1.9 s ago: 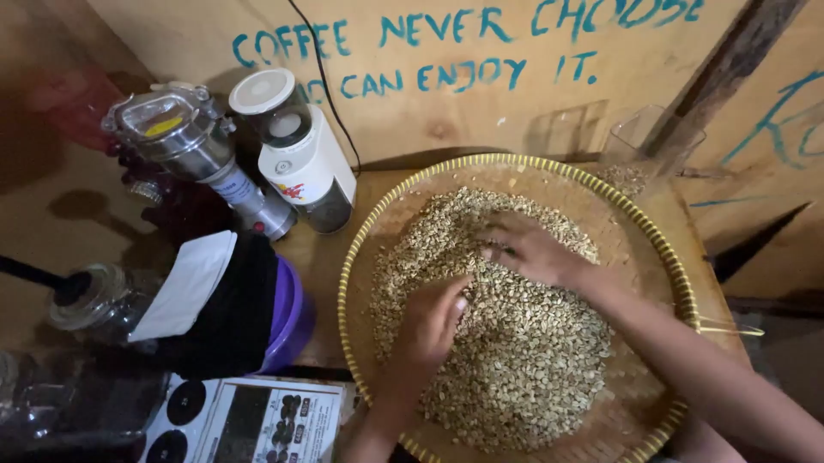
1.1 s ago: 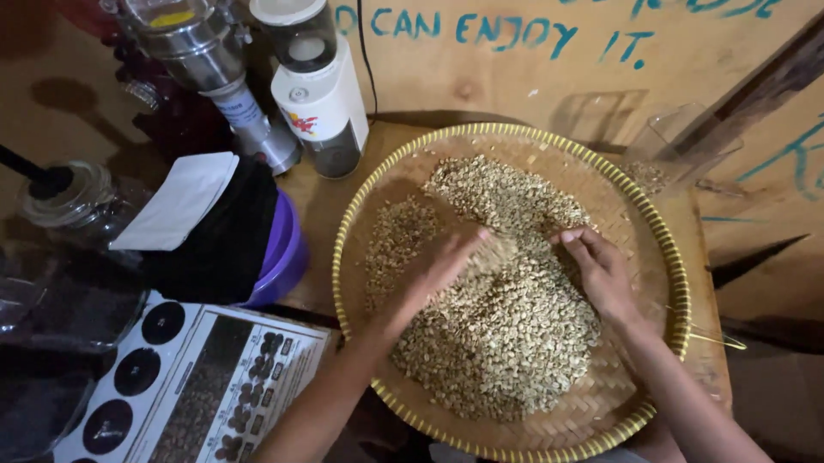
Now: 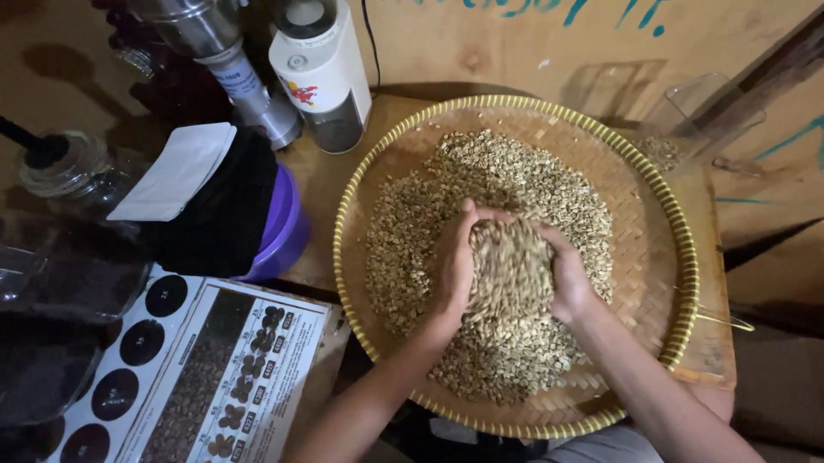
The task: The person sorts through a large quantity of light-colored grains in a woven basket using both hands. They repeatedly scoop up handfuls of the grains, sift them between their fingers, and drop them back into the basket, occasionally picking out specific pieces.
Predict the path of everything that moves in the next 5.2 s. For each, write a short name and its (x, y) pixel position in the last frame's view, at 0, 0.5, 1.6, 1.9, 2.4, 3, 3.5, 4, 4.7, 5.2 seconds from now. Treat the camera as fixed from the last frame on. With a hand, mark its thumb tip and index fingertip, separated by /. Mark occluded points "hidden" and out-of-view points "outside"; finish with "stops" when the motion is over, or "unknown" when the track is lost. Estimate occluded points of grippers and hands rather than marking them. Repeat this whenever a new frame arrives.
left hand: (468, 204)/(516, 220) (467, 251)/(472, 235) (464, 200)/(481, 180) (486, 203)/(492, 183) (440, 217)/(456, 194) (443, 248)/(466, 223) (471, 255)/(477, 247) (479, 262)/(487, 255) (462, 249)/(482, 240) (466, 248)/(485, 240)
right hand: (539, 223)/(510, 223) (478, 358)/(481, 261) (539, 227)/(533, 215) (535, 225)/(523, 203) (501, 208)/(491, 199) (537, 238)/(518, 220) (504, 259)/(496, 245) (509, 264)/(494, 251) (512, 272)/(500, 264) (504, 277)/(493, 268)

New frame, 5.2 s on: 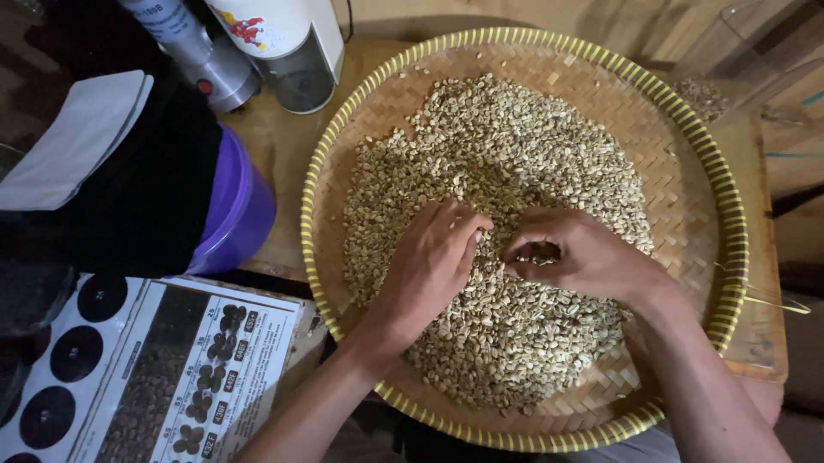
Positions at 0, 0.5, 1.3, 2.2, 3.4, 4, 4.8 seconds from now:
left hand: (468, 233)/(492, 223) (478, 276)/(479, 270) (489, 277)/(481, 269) (498, 268)/(499, 255) (491, 267)/(484, 236) (476, 249)/(486, 244) (454, 230)/(474, 222)
right hand: (518, 269)/(503, 257) (533, 241)/(521, 226) (544, 217)/(520, 226) (552, 204)/(529, 229) (537, 250)/(528, 250) (516, 262)/(503, 236) (516, 256)/(497, 245)

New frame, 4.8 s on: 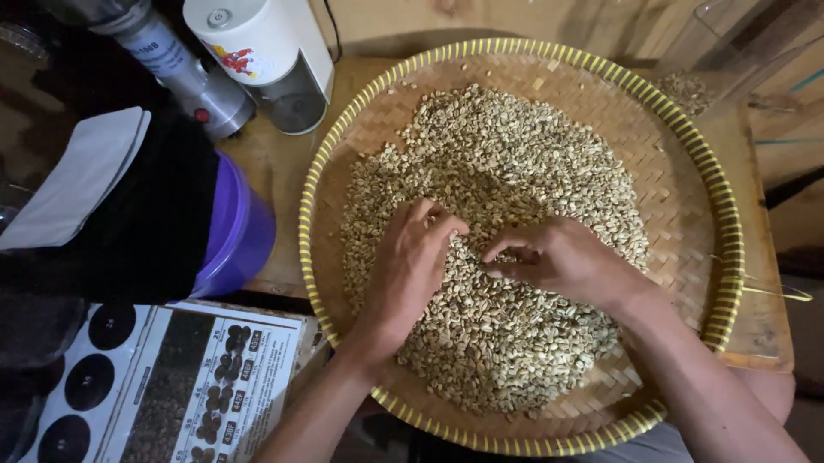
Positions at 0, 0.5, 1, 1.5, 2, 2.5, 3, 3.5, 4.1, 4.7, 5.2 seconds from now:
pile of pale green coffee beans: (492, 247) (491, 247) (491, 249) (488, 249) (485, 249) (485, 246) (489, 249) (486, 245) (491, 251) (482, 250) (478, 258)
left hand: (442, 241)/(460, 233) (446, 239)/(456, 236) (447, 242)/(454, 236) (453, 240)/(453, 233) (451, 246)/(458, 239) (463, 255)/(463, 249) (473, 260)/(473, 253) (460, 242)/(469, 238) (454, 246)/(468, 237) (449, 245)/(467, 238) (468, 261)/(470, 235)
right hand: (502, 265)/(483, 254) (481, 277)/(460, 271) (479, 285)/(462, 277) (500, 252)/(492, 254) (515, 228)/(515, 251) (516, 279)/(500, 264) (524, 251)/(507, 241) (515, 260)/(504, 239) (513, 225)/(505, 212) (495, 228)/(481, 216) (506, 218)/(495, 199)

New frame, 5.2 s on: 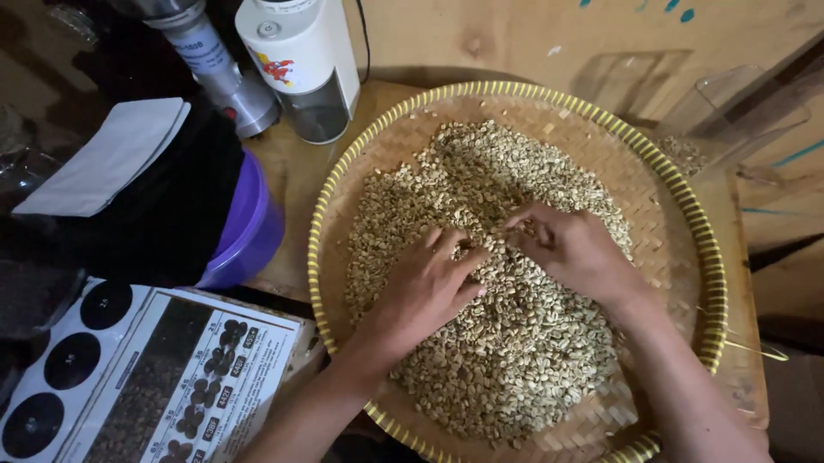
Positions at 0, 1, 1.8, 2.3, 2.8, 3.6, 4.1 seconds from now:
left hand: (478, 279)/(482, 255) (471, 271)/(479, 262) (459, 271)/(477, 272) (462, 272)/(477, 268) (460, 272)/(479, 263) (461, 267)/(478, 259) (477, 281)/(483, 279)
right hand: (519, 242)/(509, 223) (530, 262)/(516, 247) (505, 275)/(496, 259) (507, 270)/(497, 256) (554, 195)/(555, 213) (514, 306)/(501, 268) (532, 292)/(516, 265)

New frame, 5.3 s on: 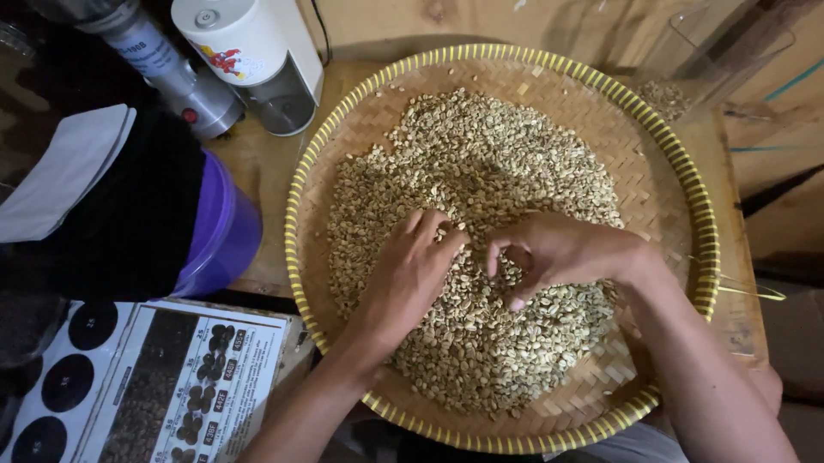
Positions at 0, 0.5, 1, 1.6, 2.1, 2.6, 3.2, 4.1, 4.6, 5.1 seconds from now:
left hand: (445, 254)/(460, 241) (430, 238)/(444, 225) (442, 247)/(458, 237) (491, 310)/(497, 300) (478, 301)/(478, 298) (485, 307)/(486, 297) (462, 267)/(462, 263) (444, 244)/(458, 231) (449, 250)/(454, 241) (423, 236)/(445, 220)
right hand: (507, 305)/(482, 263) (503, 227)/(491, 213) (510, 223)/(493, 208) (511, 298)/(497, 277) (502, 307)/(496, 286) (496, 295)/(492, 283) (498, 301)/(478, 264) (503, 255)/(495, 237) (505, 223)/(492, 206) (494, 231)/(480, 214)

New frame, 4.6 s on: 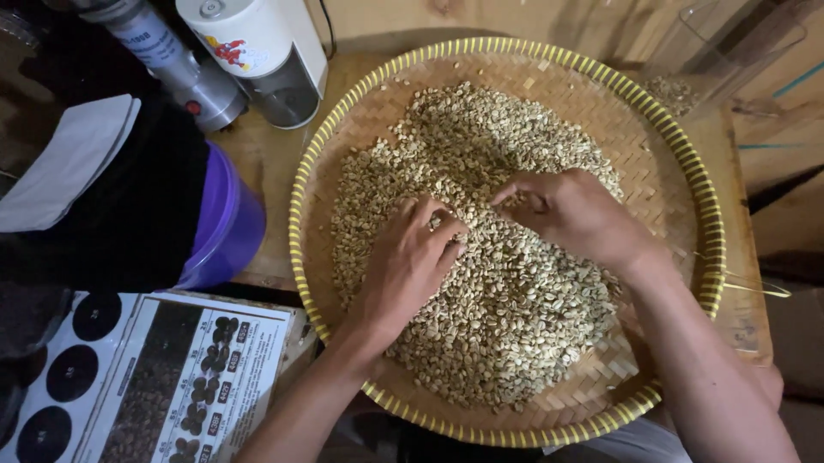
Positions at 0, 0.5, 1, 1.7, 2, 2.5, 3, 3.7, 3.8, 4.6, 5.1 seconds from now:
left hand: (454, 244)/(459, 234) (428, 229)/(450, 212) (442, 236)/(445, 226) (443, 235)/(446, 227) (442, 236)/(447, 226) (445, 235)/(450, 228) (449, 237)/(455, 227) (457, 252)/(457, 225) (444, 239)/(454, 220) (434, 236)/(446, 226) (445, 239)/(450, 230)
right hand: (511, 216)/(498, 199) (500, 224)/(486, 207) (484, 243)/(470, 237) (474, 251)/(463, 237) (480, 251)/(462, 239) (495, 213)/(476, 218) (511, 214)/(489, 226) (494, 229)/(474, 206) (507, 215)/(482, 183) (501, 252)/(476, 246) (502, 261)/(480, 264)

